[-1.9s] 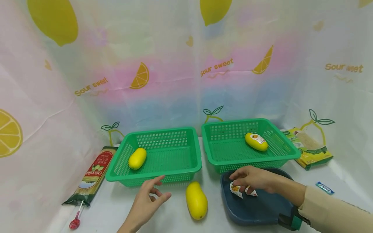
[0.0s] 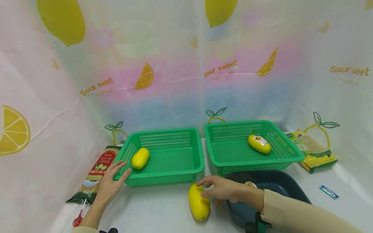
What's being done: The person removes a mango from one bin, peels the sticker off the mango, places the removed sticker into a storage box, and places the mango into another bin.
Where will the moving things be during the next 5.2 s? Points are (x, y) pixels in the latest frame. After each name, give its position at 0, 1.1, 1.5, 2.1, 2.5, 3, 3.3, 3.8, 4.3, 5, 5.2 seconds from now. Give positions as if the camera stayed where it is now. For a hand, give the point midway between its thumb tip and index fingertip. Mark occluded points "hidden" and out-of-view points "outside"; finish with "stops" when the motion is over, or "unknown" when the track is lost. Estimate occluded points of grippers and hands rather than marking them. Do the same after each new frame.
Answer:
plain yellow mango: (199, 201) (198, 202) (197, 202) (197, 202) (196, 200) (199, 193) (197, 194) (197, 179) (195, 167) (189, 147) (186, 142)
right hand: (196, 193) (190, 199) (189, 200) (188, 201) (190, 195) (193, 189) (192, 190) (191, 175) (190, 161) (182, 141) (178, 137)

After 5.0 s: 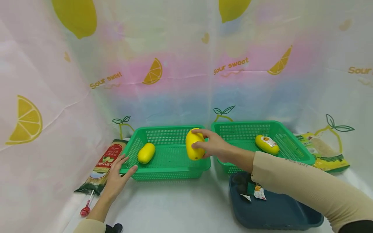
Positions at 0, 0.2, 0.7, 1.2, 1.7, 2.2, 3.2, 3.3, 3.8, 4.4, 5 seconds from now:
plain yellow mango: (195, 144) (193, 140) (184, 129) (178, 122) (173, 123) (171, 126) (168, 139) (168, 139) (167, 143) (166, 147) (162, 152)
right hand: (189, 139) (185, 134) (177, 122) (171, 115) (166, 117) (165, 120) (162, 134) (161, 134) (160, 138) (159, 141) (160, 142)

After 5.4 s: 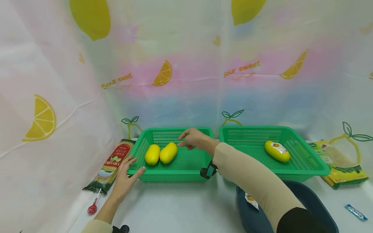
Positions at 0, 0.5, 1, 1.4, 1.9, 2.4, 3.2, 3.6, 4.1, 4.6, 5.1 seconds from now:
right hand: (175, 143) (214, 156) (256, 159) (270, 148) (274, 137) (277, 134) (283, 122) (281, 122) (280, 129) (277, 135) (274, 144)

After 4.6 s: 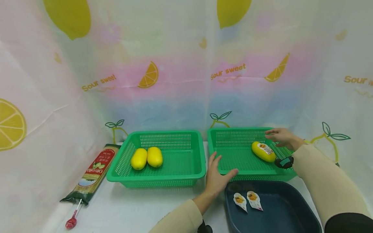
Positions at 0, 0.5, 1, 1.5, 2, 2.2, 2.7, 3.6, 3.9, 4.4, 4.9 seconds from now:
yellow mango with sticker: (263, 151) (265, 151) (261, 150) (257, 149) (257, 150) (258, 150) (257, 149) (259, 141) (257, 138) (254, 139) (251, 145)
right hand: (264, 135) (261, 145) (261, 147) (253, 146) (253, 146) (253, 146) (253, 145) (255, 135) (255, 132) (253, 132) (250, 137)

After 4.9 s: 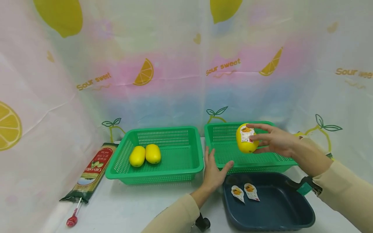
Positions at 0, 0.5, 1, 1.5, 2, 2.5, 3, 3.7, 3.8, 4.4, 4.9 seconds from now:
yellow mango with sticker: (247, 138) (238, 147) (218, 172) (198, 202) (190, 205) (189, 206) (190, 206) (191, 205) stops
left hand: (220, 154) (215, 175) (192, 188) (174, 188) (173, 190) (175, 194) (181, 196) (184, 197) (185, 197) (188, 198) (188, 199)
right hand: (246, 131) (236, 141) (214, 165) (193, 195) (185, 202) (182, 203) (184, 202) (187, 201) stops

